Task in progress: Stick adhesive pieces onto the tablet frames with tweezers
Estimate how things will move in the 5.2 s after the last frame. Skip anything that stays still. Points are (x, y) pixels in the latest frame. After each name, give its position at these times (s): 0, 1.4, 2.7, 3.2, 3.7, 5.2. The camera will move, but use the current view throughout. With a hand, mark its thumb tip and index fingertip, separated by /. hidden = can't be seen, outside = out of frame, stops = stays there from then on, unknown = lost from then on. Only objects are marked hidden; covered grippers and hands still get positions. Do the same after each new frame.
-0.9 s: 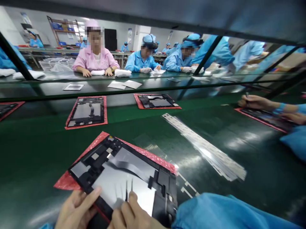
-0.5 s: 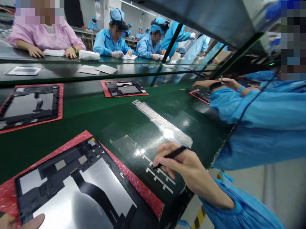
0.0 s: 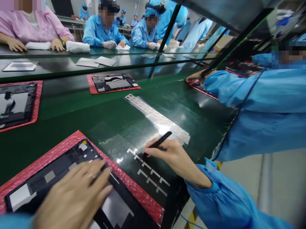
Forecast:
black tweezers: (157, 144) (118, 180) (54, 203) (56, 202) (59, 200) (66, 206)
tablet frame on pink bubble wrap: (76, 191) (115, 194) (110, 196) (111, 196) (110, 196) (113, 195)
left hand: (115, 186)/(117, 173) outside/(36, 197) outside outside outside outside
right hand: (145, 149)/(145, 152) (102, 180)/(106, 184) (48, 214)/(42, 217) (49, 213)/(44, 216) (52, 212)/(45, 215) (59, 222)/(48, 222)

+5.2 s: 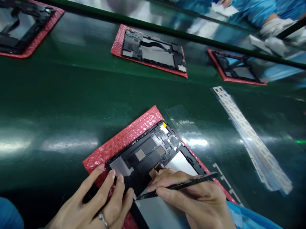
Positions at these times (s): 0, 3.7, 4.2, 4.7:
black tweezers: (178, 186) hidden outside outside
tablet frame on pink bubble wrap: (155, 175) (104, 29) stops
tablet frame on pink bubble wrap: (153, 51) hidden hidden (204, 186)

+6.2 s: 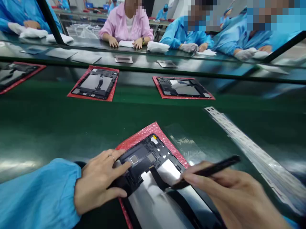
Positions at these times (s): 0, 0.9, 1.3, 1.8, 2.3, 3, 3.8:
black tweezers: (203, 174) (154, 167) (154, 167) (155, 167) (155, 166) (161, 171) (160, 173)
tablet frame on pink bubble wrap: (158, 188) (145, 172) (146, 173) (144, 171) (145, 170) (150, 175) (150, 176)
small L-shaped adhesive piece: (164, 193) (149, 224) (150, 225) (148, 225) (149, 224) (146, 222) (147, 227)
left hand: (122, 183)/(132, 162) (117, 213)/(130, 199) (118, 215)/(129, 199) (117, 205)/(128, 195) (119, 204)/(129, 192) (125, 218)/(135, 192) (122, 215)/(132, 190)
right hand: (186, 176)/(186, 179) (144, 171)/(142, 169) (144, 172)/(143, 171) (143, 171)/(141, 169) (144, 171)/(142, 168) (152, 176)/(150, 172) (150, 180)/(148, 175)

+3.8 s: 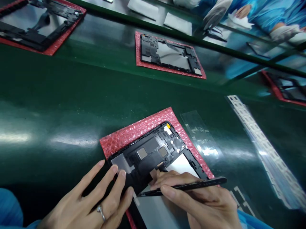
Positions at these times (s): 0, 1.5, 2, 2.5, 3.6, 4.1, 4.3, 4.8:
black tweezers: (183, 187) hidden (170, 47) (209, 29) (246, 105) outside outside outside
tablet frame on pink bubble wrap: (159, 178) hidden hidden (117, 115) (127, 34) stops
tablet frame on pink bubble wrap: (170, 55) (170, 55) (170, 55) (191, 8) (233, 85) (201, 128) (192, 139) (172, 165)
small L-shaped adhesive piece: (136, 199) (102, 125) hidden hidden hidden hidden hidden hidden

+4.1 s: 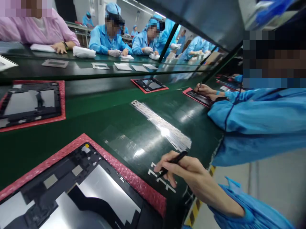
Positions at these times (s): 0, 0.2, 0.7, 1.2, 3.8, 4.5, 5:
black tweezers: (172, 163) (175, 164) (181, 162) (175, 154) (69, 208) (68, 210) (76, 201)
tablet frame on pink bubble wrap: (95, 146) (96, 155) (102, 187) (104, 183) (65, 215) (71, 214) (69, 219)
small L-shaped adhesive piece: hidden (155, 166) (155, 166) (153, 166) outside outside outside
right hand: (164, 161)/(164, 171) (166, 162)/(164, 167) (174, 161)/(173, 163) (166, 155)/(166, 158) (64, 216)/(59, 215) (63, 218)/(56, 220) (71, 210)/(65, 210)

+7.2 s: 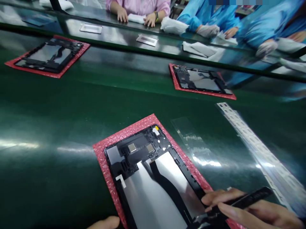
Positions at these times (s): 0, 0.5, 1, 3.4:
black tweezers: hidden (214, 158) (202, 88) outside
tablet frame on pink bubble wrap: hidden hidden (121, 125) (100, 63)
tablet frame on pink bubble wrap: (201, 80) (201, 80) (201, 80) (172, 171)

